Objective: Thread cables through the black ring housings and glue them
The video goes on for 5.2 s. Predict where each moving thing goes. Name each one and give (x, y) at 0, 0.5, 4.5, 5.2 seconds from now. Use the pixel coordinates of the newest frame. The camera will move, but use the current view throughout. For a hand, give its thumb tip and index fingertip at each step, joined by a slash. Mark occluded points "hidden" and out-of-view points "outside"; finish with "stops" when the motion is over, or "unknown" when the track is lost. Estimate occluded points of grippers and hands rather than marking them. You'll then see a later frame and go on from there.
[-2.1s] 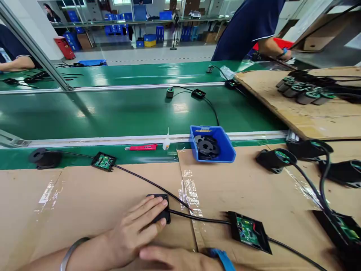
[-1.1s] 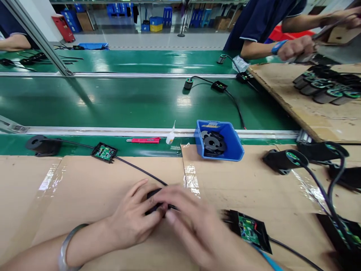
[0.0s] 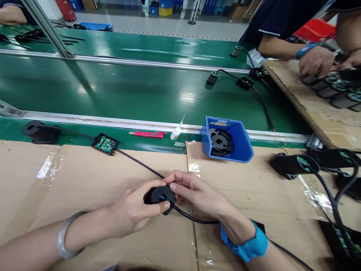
black ring housing with cable and circuit box: (161, 198) (159, 198) (30, 151) (30, 151)
black ring housing with cable and circuit box: (294, 166) (294, 166) (149, 176) (162, 183)
small white glue bottle: (176, 132) (176, 132) (176, 132) (239, 190)
left hand: (157, 205)/(169, 207) (162, 210)/(167, 204) (156, 184)/(163, 181) (168, 224)/(169, 187)
right hand: (166, 185)/(163, 187) (165, 195)/(165, 189) (189, 163)/(192, 149) (253, 188)/(230, 171)

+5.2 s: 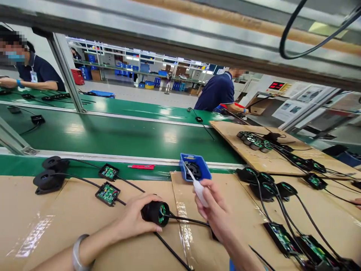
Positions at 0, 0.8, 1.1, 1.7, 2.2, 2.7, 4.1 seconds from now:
black ring housing with cable and circuit box: (156, 213) (169, 249) (160, 212) (159, 221) (160, 225) stops
small white glue bottle: (200, 191) (187, 202) (209, 212) (215, 225) (204, 228) (197, 230) (196, 229)
left hand: (164, 232)/(163, 204) (170, 258)/(175, 247) (167, 230)/(161, 206) (165, 243)/(162, 213) (164, 246)/(164, 216) stops
right hand: (202, 186)/(196, 184) (194, 199)/(188, 199) (214, 213)/(211, 207) (216, 223)/(212, 217) (197, 232)/(198, 218) (193, 236)/(193, 220) (192, 235)/(192, 221)

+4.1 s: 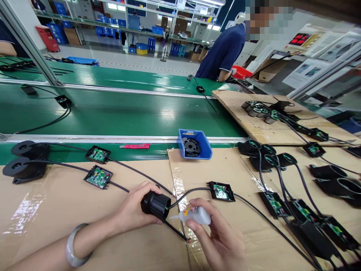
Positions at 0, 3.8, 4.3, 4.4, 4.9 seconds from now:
black ring housing with cable and circuit box: (156, 205) (164, 232) (163, 234) (163, 234) (158, 203)
small white glue bottle: (196, 216) hidden hidden hidden (214, 180)
left hand: (161, 223)/(160, 197) (169, 263)/(175, 225) outside/(176, 228) outside/(175, 229) (164, 222)/(167, 193)

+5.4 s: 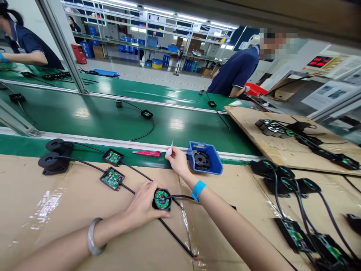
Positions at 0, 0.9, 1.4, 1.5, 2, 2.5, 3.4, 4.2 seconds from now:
black ring cap: hidden hidden hidden hidden (154, 171) (164, 194) stops
left hand: (169, 218)/(164, 194) (183, 169)/(190, 171) unknown
right hand: (162, 149)/(164, 150) (177, 195)/(176, 197) unknown

